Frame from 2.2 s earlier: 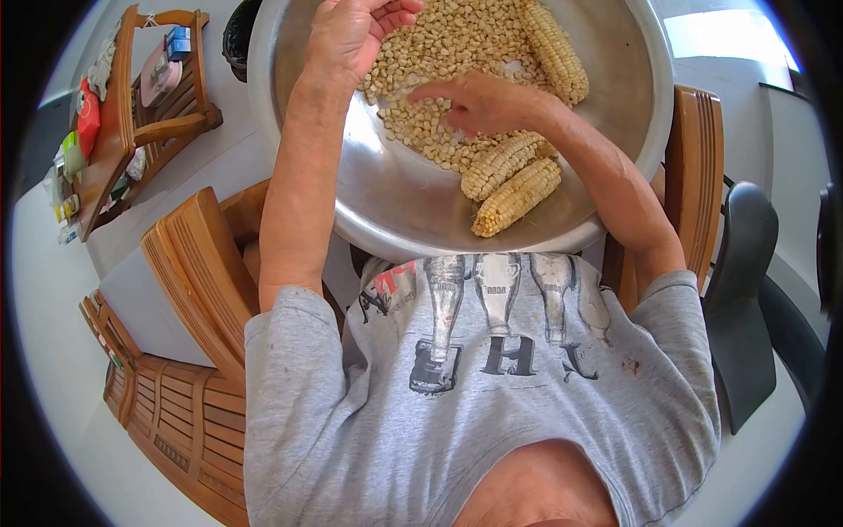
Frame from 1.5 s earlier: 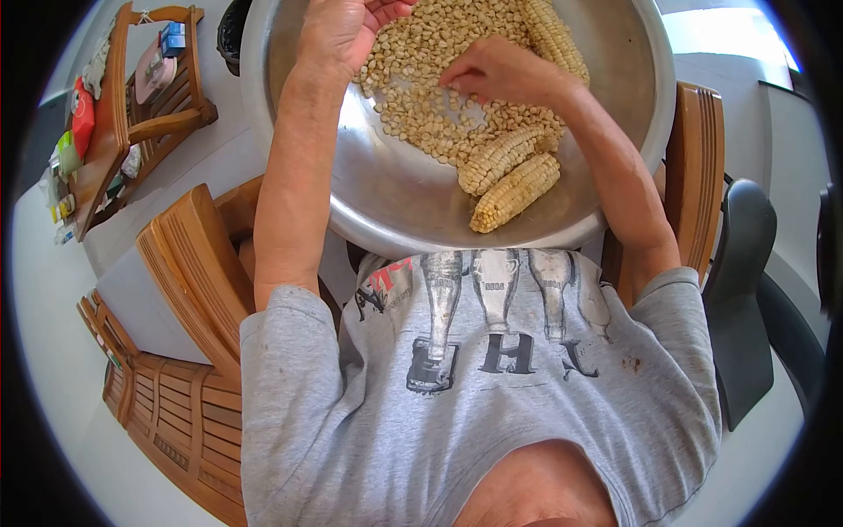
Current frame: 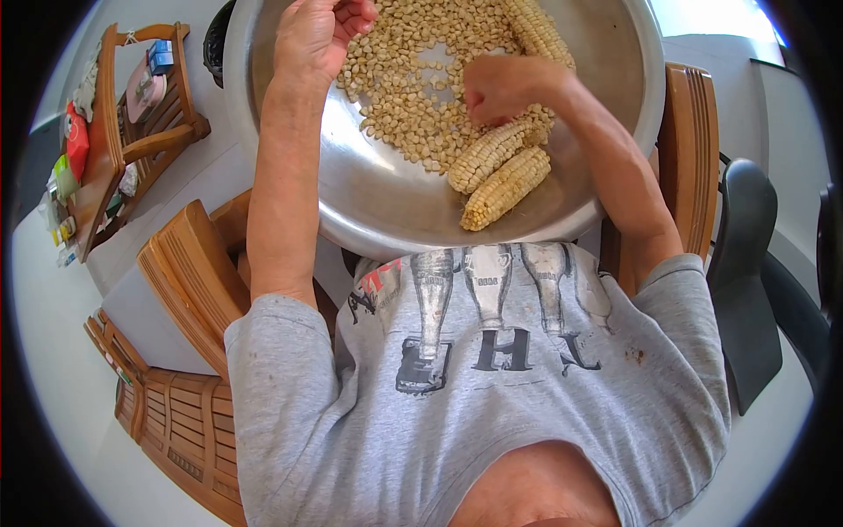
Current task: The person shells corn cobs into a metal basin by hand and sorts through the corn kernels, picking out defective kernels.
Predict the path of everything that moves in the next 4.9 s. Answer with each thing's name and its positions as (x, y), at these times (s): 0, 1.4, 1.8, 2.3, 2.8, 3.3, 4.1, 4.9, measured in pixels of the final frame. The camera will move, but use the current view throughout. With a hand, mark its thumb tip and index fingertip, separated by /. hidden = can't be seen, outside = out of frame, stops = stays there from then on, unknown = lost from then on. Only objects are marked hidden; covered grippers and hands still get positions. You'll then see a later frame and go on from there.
loose corn kernels: (432, 72) (434, 70) (424, 70) (417, 69) (417, 62) (410, 57) (425, 72) (434, 76)
left hand: outside outside outside outside outside (306, 6)/outside (322, 8)/outside (348, 4)/outside
right hand: (484, 108)/(502, 112) (451, 63)/(428, 51) (437, 81)/(406, 74) (389, 94)/(359, 61) (385, 107)/(357, 81) (397, 119)/(393, 118) (474, 67)/(492, 66) (419, 128)/(398, 125)

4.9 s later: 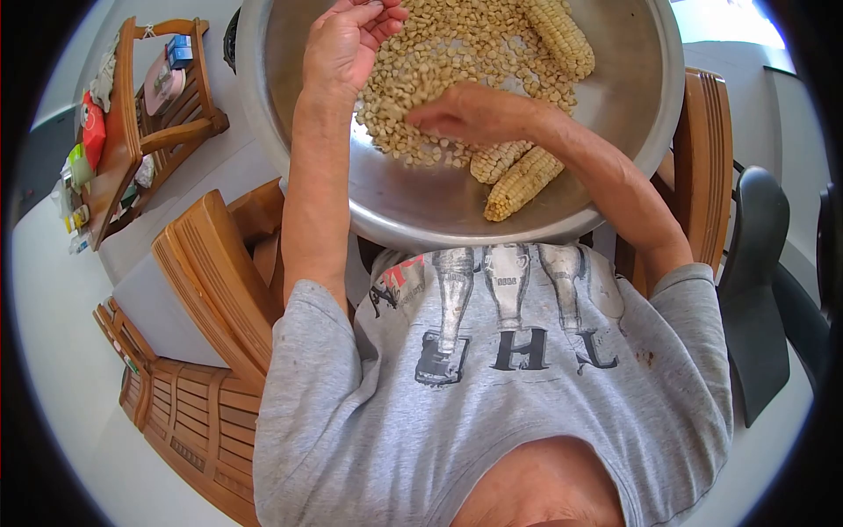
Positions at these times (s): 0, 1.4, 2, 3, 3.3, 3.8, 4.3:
loose corn kernels: (454, 72) (451, 66) (447, 55) (447, 55) (447, 55) (452, 66) (454, 67)
left hand: (371, 2)/outside (362, 1)/outside (365, 2)/outside (389, 8)/outside (414, 6)/(439, 8) outside outside
right hand: (438, 125)/(417, 121) (411, 117)/(408, 109) (423, 45)/(411, 56) (441, 18)/(424, 16) (446, 11)/(436, 5) (418, 118)/(411, 113) (433, 115)/(428, 108)

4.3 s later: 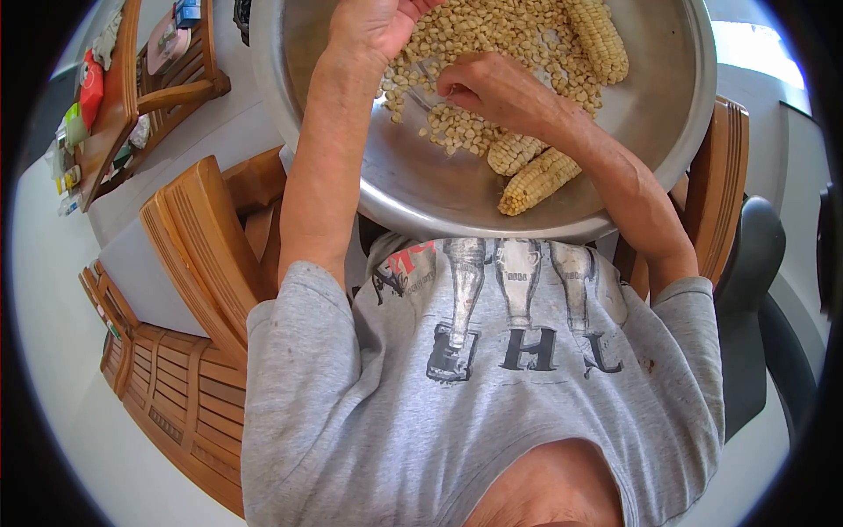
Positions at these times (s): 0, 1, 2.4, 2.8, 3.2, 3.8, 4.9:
right hand: (456, 99)/(451, 91) outside (452, 105)/(444, 98) (447, 104)/(430, 92) (420, 109)/(406, 97) (427, 101)/(423, 96) (505, 8)/outside

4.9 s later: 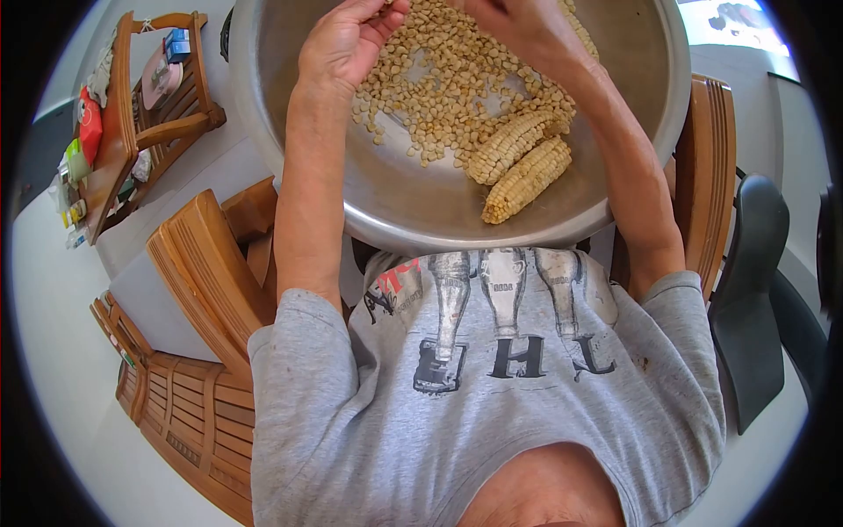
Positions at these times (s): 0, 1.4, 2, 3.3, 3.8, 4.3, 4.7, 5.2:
pale whitish corn cob: (506, 146) (506, 146) (506, 146) (502, 158) (454, 20) (474, 22) stops
yellow corn cob: (527, 179) (527, 179) (527, 179) (527, 185) (459, 40) (435, 39) stops
loose corn kernels: (450, 79) (437, 81) (440, 73) (459, 99) (459, 99) (465, 95) (462, 95) (511, 60)
left hand: outside outside outside outside outside outside outside (444, 12)/(461, 10)
right hand: (460, 20)/(461, 8) (423, 79)/(417, 75) (391, 111)/(364, 95) (551, 184)/(487, 148) (445, 44)/outside (474, 137)/(472, 138) (454, 121)/(426, 127) (461, 115)/(438, 115)

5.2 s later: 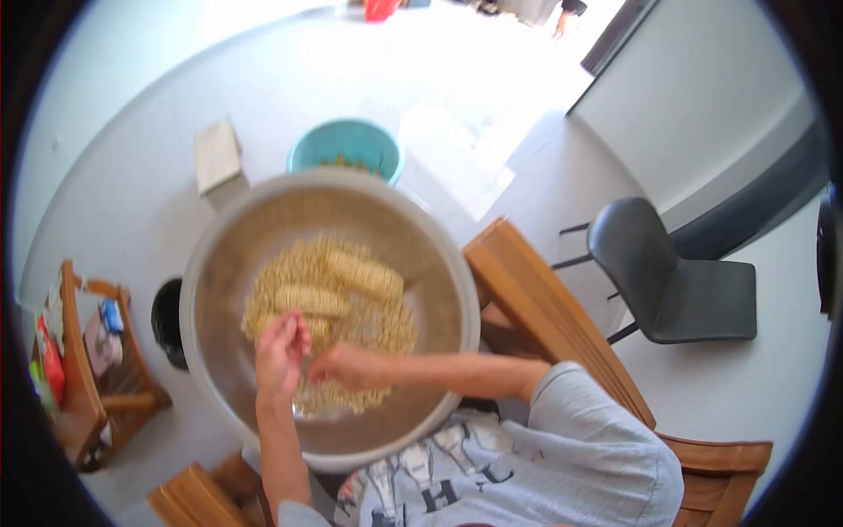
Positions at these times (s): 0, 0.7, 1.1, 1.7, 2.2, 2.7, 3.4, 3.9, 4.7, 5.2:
pale whitish corn cob: (312, 302) (312, 302) (312, 302) (330, 327) (293, 376) stops
yellow corn cob: (303, 328) (303, 328) (303, 328) (286, 336) (279, 395) stops
loose corn kernels: (342, 327) (338, 347) (338, 347) (338, 347) (337, 344) (340, 343) (340, 341) (329, 337) (324, 339) (326, 345)
left hand: (289, 319)/(298, 312) (280, 304)/(293, 301) (310, 141)/(318, 145) (333, 315)/(327, 305) (334, 329)/(329, 307) (349, 354)/(347, 341) (365, 336)/(367, 332) (361, 348)/(360, 346) (409, 404)/(416, 392) (408, 416)/(411, 403)
right hand: (331, 376)/(317, 382) (322, 482)/(282, 445) (324, 481)/(283, 443) (317, 484)/(279, 445) (315, 482)/(280, 447) (315, 482)/(281, 448) (317, 481)/(286, 447) (320, 472)/(311, 461) (335, 339)/(318, 342) (311, 315)/(299, 295)

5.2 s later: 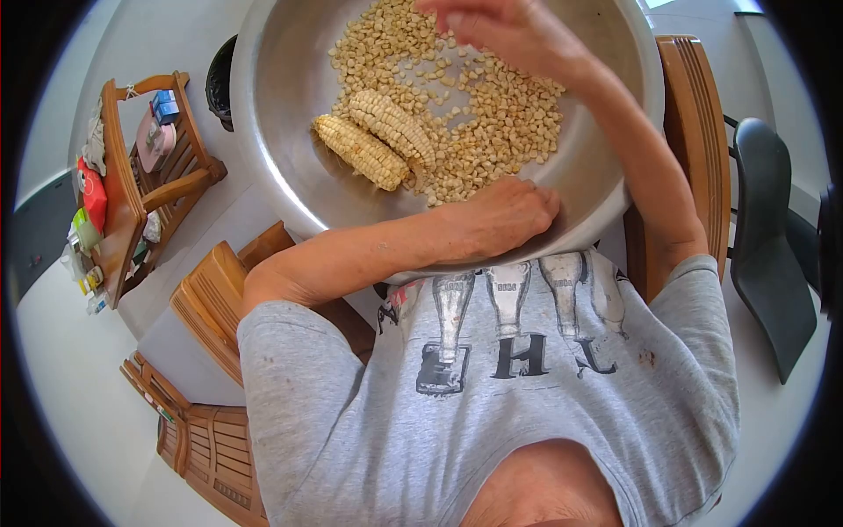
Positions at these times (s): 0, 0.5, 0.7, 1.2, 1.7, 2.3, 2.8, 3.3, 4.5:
long yellow corn cob: (534, 48) (534, 48) (534, 48) (534, 48) (534, 48) (534, 48) (534, 48) (533, 49) (348, 34)
loose corn kernels: (450, 99) (450, 99) (450, 99) (450, 99) (450, 90) (444, 66) (461, 91) (461, 91) (473, 85)
left hand: (529, 220)/(538, 205) (525, 228)/(541, 209) (539, 225)/(547, 210) (545, 233)/(545, 219) (543, 231)/(546, 216) (534, 184)/(541, 174) (395, 14)/(421, 11) (367, 14)/(372, 4) (392, 26)/(403, 9)
right hand: (451, 40)/(435, 12) (655, 188)/(624, 88) (687, 222)/(676, 149) (719, 210)/(709, 159) (446, 85)/(448, 88) (451, 102)/(447, 102) (448, 1)/outside (508, 32)/outside (485, 44)/(482, 43)

